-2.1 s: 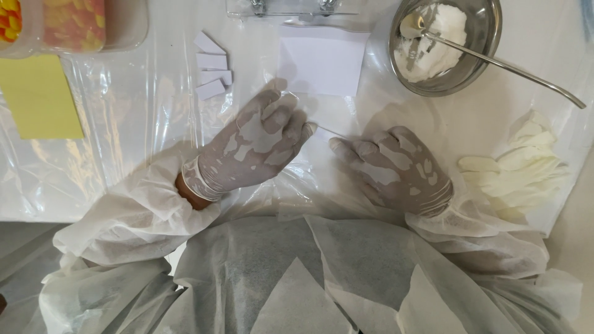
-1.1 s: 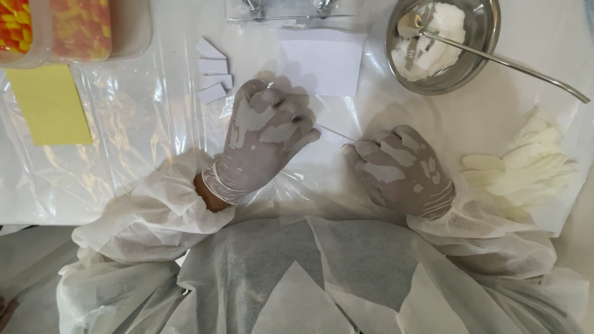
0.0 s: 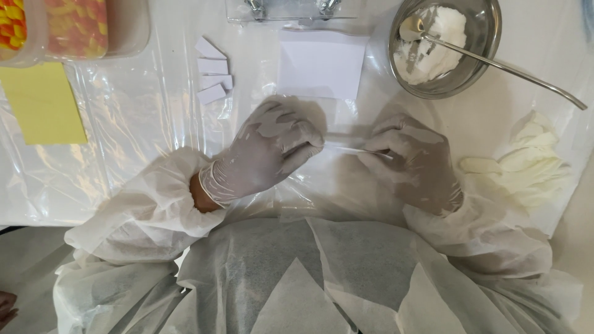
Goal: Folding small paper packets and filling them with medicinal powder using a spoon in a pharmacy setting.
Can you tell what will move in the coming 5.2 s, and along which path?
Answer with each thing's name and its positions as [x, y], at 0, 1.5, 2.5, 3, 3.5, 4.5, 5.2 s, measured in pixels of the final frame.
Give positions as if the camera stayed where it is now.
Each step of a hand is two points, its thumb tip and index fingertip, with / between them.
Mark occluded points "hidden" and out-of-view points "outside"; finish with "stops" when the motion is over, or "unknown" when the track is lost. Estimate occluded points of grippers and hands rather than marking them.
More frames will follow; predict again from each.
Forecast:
white folded paper packet: [345, 148] [354, 127] [355, 126] [351, 123] [345, 127] [347, 132] [342, 133]
left hand: [320, 138]/[311, 144] [322, 157]/[339, 160] [329, 153]/[341, 156] [332, 152]/[338, 140] [331, 141]/[328, 127] [329, 144]/[344, 122] [321, 138]/[339, 111]
right hand: [356, 153]/[363, 147] [360, 110]/[365, 134] [357, 114]/[355, 135] [351, 117]/[348, 136] [345, 122]/[348, 143] [337, 132]/[344, 144] [344, 126]/[338, 133]

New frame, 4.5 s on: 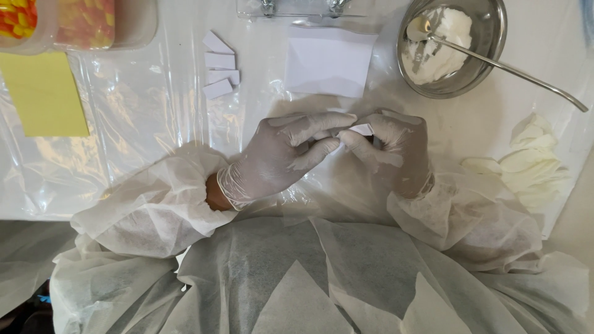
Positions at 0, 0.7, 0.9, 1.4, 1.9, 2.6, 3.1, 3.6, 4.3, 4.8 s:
white folded paper packet: [355, 132] [349, 132] [345, 134] [337, 131] [338, 134] [337, 134] [336, 135] [339, 133] [334, 129] [335, 126]
left hand: [336, 143]/[352, 121] [328, 137]/[348, 111] [328, 140]/[351, 115] [312, 153]/[345, 103] [331, 139]/[363, 117] [332, 133]/[349, 108] [330, 137]/[344, 103] [339, 146]/[343, 99] [333, 140]/[338, 96] [331, 131]/[339, 94]
right hand: [344, 131]/[350, 143] [352, 125]/[345, 132] [347, 128]/[356, 143] [353, 129]/[337, 125] [340, 134]/[340, 132] [340, 135]/[338, 128] [341, 136]/[341, 132] [337, 136]/[338, 122] [343, 129]/[347, 116] [344, 133]/[345, 120]

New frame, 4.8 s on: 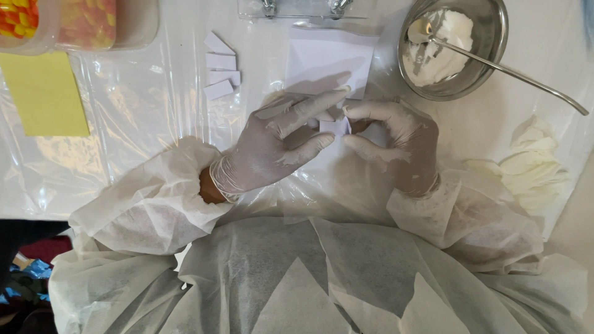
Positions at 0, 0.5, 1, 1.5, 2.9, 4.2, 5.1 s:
left hand: [332, 132]/[341, 95] [329, 131]/[338, 97] [324, 125]/[334, 82] [331, 132]/[338, 91] [332, 131]/[338, 118] [333, 133]/[335, 123] [328, 124]/[335, 117]
right hand: [345, 133]/[346, 121] [352, 126]/[359, 107] [350, 128]/[357, 113] [346, 128]/[354, 119] [365, 130]/[352, 127] [350, 129]/[344, 128] [346, 126]/[347, 125]

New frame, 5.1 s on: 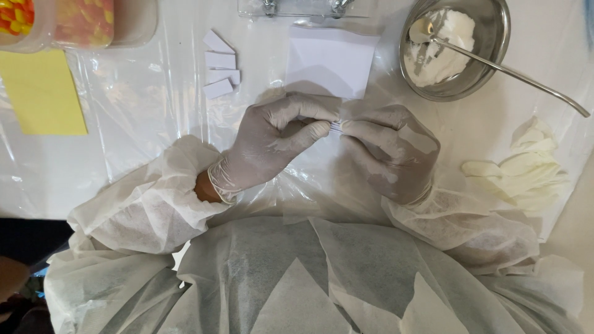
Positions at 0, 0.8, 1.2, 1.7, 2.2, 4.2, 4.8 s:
white folded paper packet: [336, 127] [338, 130] [335, 128] [337, 135] [336, 133] [333, 150] [249, 113]
left hand: [328, 125]/[336, 118] [326, 126]/[337, 114] [328, 133]/[338, 112] [326, 129]/[336, 115] [329, 139]/[333, 128] [328, 148]/[334, 141] [228, 115]/[236, 99]
right hand: [347, 127]/[347, 126] [354, 153]/[347, 121] [343, 131]/[347, 122] [342, 136]/[346, 127] [346, 132]/[348, 124] [347, 151]/[338, 142] [532, 88]/[523, 71]

